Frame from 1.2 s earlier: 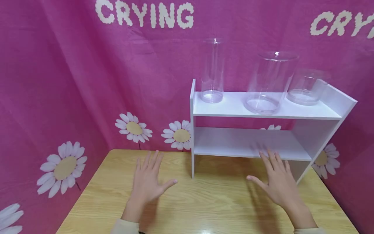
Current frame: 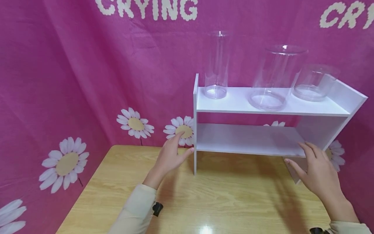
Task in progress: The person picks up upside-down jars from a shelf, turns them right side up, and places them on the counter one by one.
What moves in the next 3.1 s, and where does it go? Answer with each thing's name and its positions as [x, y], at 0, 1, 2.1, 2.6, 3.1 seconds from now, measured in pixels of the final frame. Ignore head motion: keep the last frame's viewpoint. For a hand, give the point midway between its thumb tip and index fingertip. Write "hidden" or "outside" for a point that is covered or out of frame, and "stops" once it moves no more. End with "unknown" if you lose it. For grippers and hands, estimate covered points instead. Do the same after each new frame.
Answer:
white two-tier shelf: [261, 127] [261, 127] [260, 127] [257, 126] [246, 126]
left hand: [192, 139] [197, 130] [197, 129] [194, 129] [185, 130]
right hand: [290, 150] [331, 137] unknown

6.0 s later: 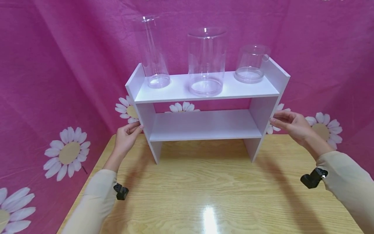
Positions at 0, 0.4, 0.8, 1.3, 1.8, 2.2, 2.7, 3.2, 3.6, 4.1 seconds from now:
left hand: [147, 124] [146, 124] [146, 124] [146, 124] [146, 125] [144, 118] [141, 110] [143, 83] [142, 56] [140, 29]

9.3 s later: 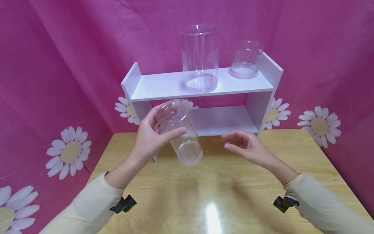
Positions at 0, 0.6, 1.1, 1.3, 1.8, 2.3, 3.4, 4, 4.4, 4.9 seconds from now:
tall narrow clear jar: [182, 133] [185, 137] [190, 140] [192, 142] [193, 146] [196, 146] [196, 162] [191, 162] [187, 164] [182, 168]
left hand: [180, 116] [183, 119] [188, 123] [189, 124] [191, 128] [180, 122] [202, 157] [201, 163] [194, 162] [186, 167]
right hand: [224, 142] [213, 147] [206, 150] [204, 151] [201, 159] [208, 159] [212, 161] [210, 162] [214, 164] [237, 154]

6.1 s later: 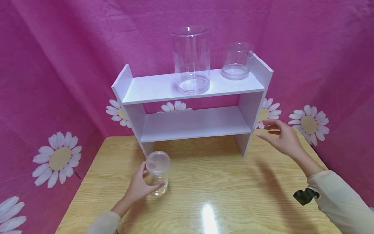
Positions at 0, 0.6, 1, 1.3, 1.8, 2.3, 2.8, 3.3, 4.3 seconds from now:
tall narrow clear jar: [158, 174] [153, 174] [152, 174] stops
left hand: [163, 170] [157, 171] [156, 172] [155, 172] [153, 173] [141, 167] [136, 147] [149, 119] [170, 64]
right hand: [259, 128] [261, 118] [257, 115] stops

